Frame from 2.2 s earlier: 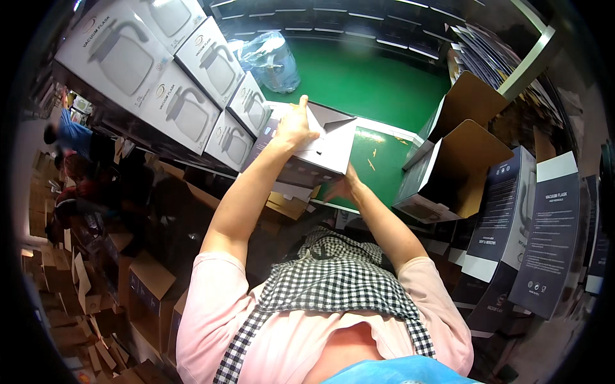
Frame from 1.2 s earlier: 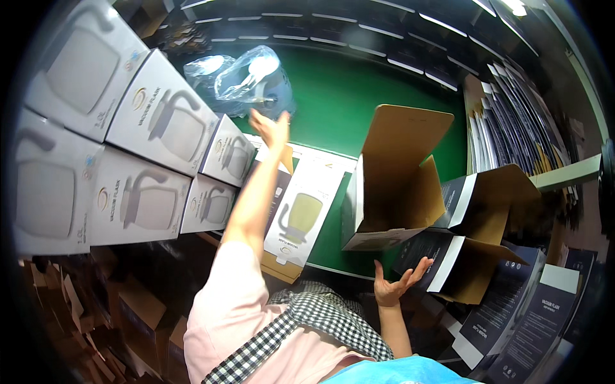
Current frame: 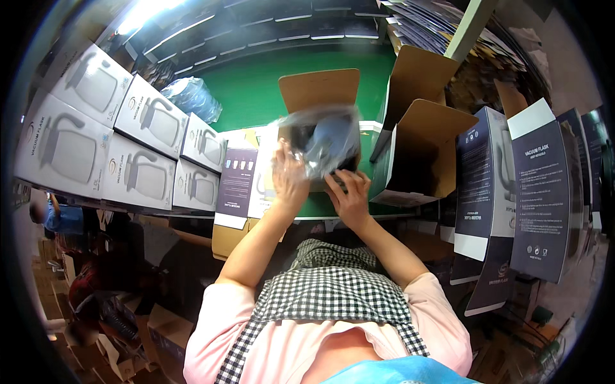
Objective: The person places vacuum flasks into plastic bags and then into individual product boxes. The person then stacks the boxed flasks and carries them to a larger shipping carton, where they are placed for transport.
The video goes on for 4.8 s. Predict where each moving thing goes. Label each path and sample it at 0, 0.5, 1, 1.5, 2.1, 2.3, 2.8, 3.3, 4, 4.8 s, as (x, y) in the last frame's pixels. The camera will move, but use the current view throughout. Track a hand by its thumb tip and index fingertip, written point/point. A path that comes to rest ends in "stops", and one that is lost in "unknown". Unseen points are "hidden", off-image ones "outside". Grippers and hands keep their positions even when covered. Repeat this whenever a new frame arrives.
purple and white vacuum flask box: (322, 154) (328, 149) (320, 152) (317, 150) (317, 151) (318, 151) (318, 152) (317, 152) (319, 151) (342, 117)
blue flask in plastic bag: (322, 142) (326, 129) hidden hidden hidden hidden hidden hidden hidden hidden
left hand: (306, 160)/(299, 148) (334, 144)/(327, 124) (288, 162)/(291, 145) (296, 170)/(294, 145) (294, 174)/(293, 159) (297, 174)/(295, 158) (298, 177)/(295, 160) (312, 173)/(311, 163) (308, 149)/(289, 132) (329, 129)/(309, 114)
right hand: (333, 187)/(331, 172) (336, 124)/(345, 110) (347, 160)/(345, 145) (333, 171)/(342, 148) (328, 173)/(335, 156) (328, 174)/(334, 156) (332, 182)/(333, 155) (320, 183)/(320, 179) (320, 181)/(319, 173) (350, 133)/(371, 119)

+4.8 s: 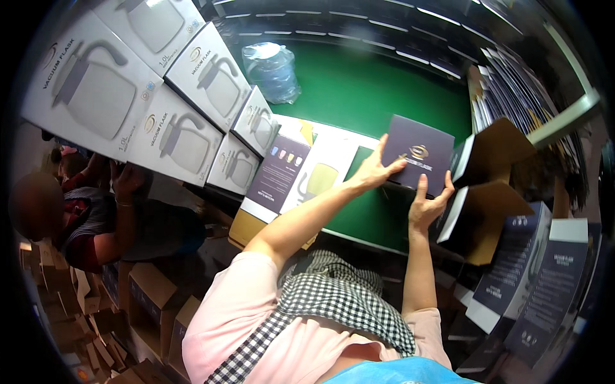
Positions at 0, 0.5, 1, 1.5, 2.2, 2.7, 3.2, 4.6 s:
purple and white vacuum flask box: (473, 223) (473, 223) (473, 223) (473, 223) (443, 244) (454, 228) (398, 219) (402, 232)
blue flask in plastic bag: (272, 73) (269, 71) (326, 94) (460, 330) (502, 217) (469, 220) (401, 229) hidden
left hand: (403, 165)/(383, 138) (262, 79)/(240, 79) (302, 100)/(296, 100) (355, 225)/(348, 202) (487, 186)/(478, 180) (434, 217)/(450, 194) (373, 228)/(381, 210) (378, 246)/(387, 216)
right hand: (423, 178)/(445, 172) (426, 175)/(440, 165) (392, 168)/(428, 139) (492, 302)/(501, 297) (474, 252)/(485, 247) (463, 252)/(480, 243) (395, 240)/(425, 220) (403, 268)/(418, 242)

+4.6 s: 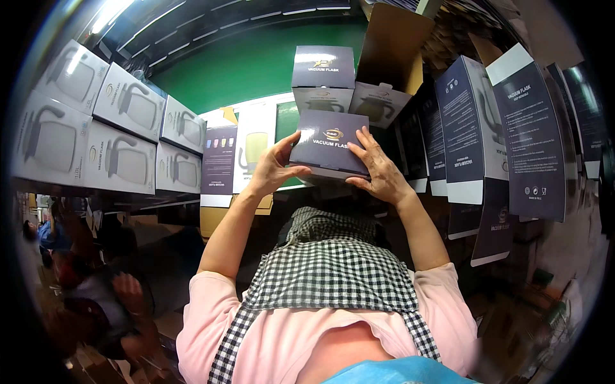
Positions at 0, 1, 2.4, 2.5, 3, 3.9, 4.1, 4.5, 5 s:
purple and white vacuum flask box: (330, 146) (330, 145) (330, 147) (330, 146) (330, 146) (316, 111) (318, 111) (325, 113) (325, 113)
purple and white vacuum flask box: (384, 84) (384, 84) (384, 84) (384, 84) (384, 84) (384, 84) (384, 84) (395, 74) (386, 137)
blue flask in plastic bag: (155, 85) (155, 85) (155, 85) (155, 85) (155, 85) (147, 100) (174, 79) (213, 44) (413, 52)
left hand: (310, 168)/(307, 139) (311, 180)/(305, 150) (311, 147)/(304, 137) (309, 146)/(305, 139) (306, 149)/(301, 142) (143, 109)/(143, 122) (175, 79)/(169, 92) (182, 55)/(184, 60) (401, 29)/(385, 36)
right hand: (348, 179)/(348, 147) (333, 189)/(340, 146) (327, 185)/(327, 179) (326, 185)/(327, 181) (352, 147)/(358, 136) (361, 130)/(374, 112) (365, 135)/(379, 119) (390, 105)/(394, 91) (397, 149)/(395, 144)

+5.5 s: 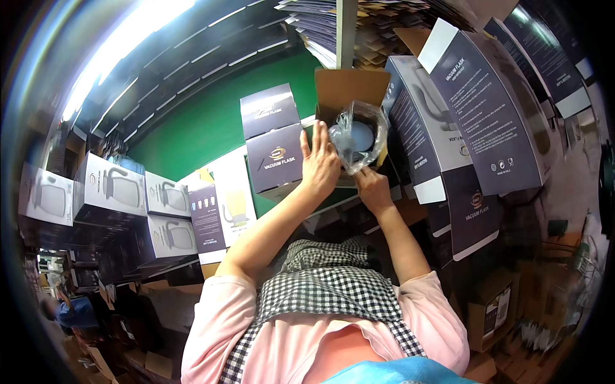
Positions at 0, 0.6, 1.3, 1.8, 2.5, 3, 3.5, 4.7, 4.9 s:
left hand: (332, 158)/(327, 140) (356, 149)/(363, 128) (322, 153)/(322, 128) (326, 168)/(328, 145) (327, 174)/(327, 147) (331, 169)/(328, 149) (337, 168)/(337, 151) (345, 147)/(326, 108) (345, 147)/(326, 108)
right hand: (357, 176)/(354, 168) (360, 150)/(367, 121) (359, 159)/(367, 139) (359, 169)/(362, 144) (366, 174)/(373, 144) (370, 175)/(375, 150) (349, 182)/(351, 181) (347, 175)/(350, 169) (347, 176)/(348, 169)

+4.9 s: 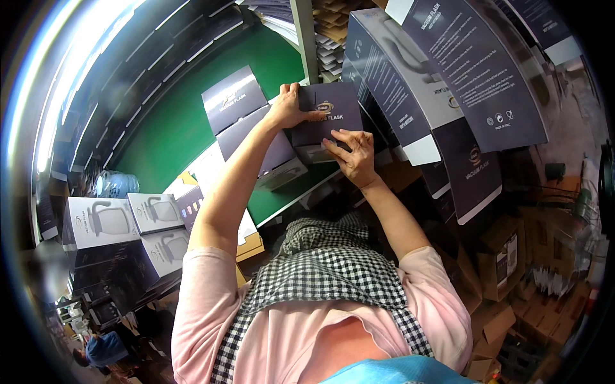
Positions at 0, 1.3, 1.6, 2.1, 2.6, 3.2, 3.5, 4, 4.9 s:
purple and white vacuum flask box: (234, 99) (234, 99) (240, 103) hidden hidden (439, 268) (444, 264) (451, 270) (452, 380)
purple and white vacuum flask box: (263, 151) (263, 151) (266, 157) (287, 201) (372, 293) (405, 320) (406, 318) (404, 316) outside
purple and white vacuum flask box: (326, 120) (297, 197) (301, 212) (328, 257) (377, 339) (376, 361) (375, 362) (363, 360) outside
left hand: (323, 119)/(296, 81) (203, 131)/(204, 123) (286, 91)/(289, 83) (374, 228)/(380, 218) (410, 294)/(415, 283) (452, 266)/(452, 254) (456, 254)/(454, 242) (475, 255)/(466, 251) (466, 363)/(460, 364)
right hand: (331, 150)/(331, 142) (313, 214)/(336, 195) (317, 204)/(323, 202) (341, 216)/(349, 205) (395, 315)/(396, 298) (378, 356)/(380, 340) (371, 356)/(372, 340) (346, 353)/(352, 338) outside

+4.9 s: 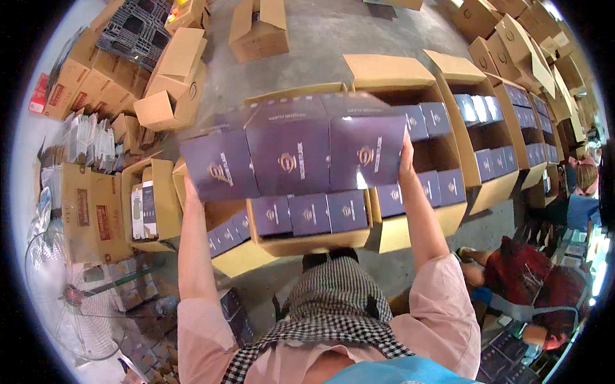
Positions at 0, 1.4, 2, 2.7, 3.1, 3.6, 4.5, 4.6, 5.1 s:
purple and white vacuum flask box: (219, 161) (267, 150) (272, 148) (267, 147) (267, 147) hidden hidden hidden hidden
purple and white vacuum flask box: (288, 152) (305, 145) (310, 142) (295, 142) (295, 142) hidden hidden hidden hidden
purple and white vacuum flask box: (366, 146) (337, 134) (337, 134) (340, 130) (331, 129) hidden hidden hidden hidden
purple and white folding box blank: (412, 361) (412, 361) (412, 361) (412, 361) (412, 361) (412, 361) (415, 373) outside outside
left hand: (193, 160)/(205, 153) (275, 159)/(282, 151) (282, 160)/(285, 155) (281, 208)/(257, 213) (287, 237)/(271, 238) (378, 351)/(389, 359) (405, 379)/(409, 380) outside outside
right hand: (404, 128)/(389, 120) (338, 152)/(328, 147) (328, 148)/(312, 145) (322, 146)/(325, 149) (307, 166)/(308, 164) (272, 275)/(272, 274) outside outside outside

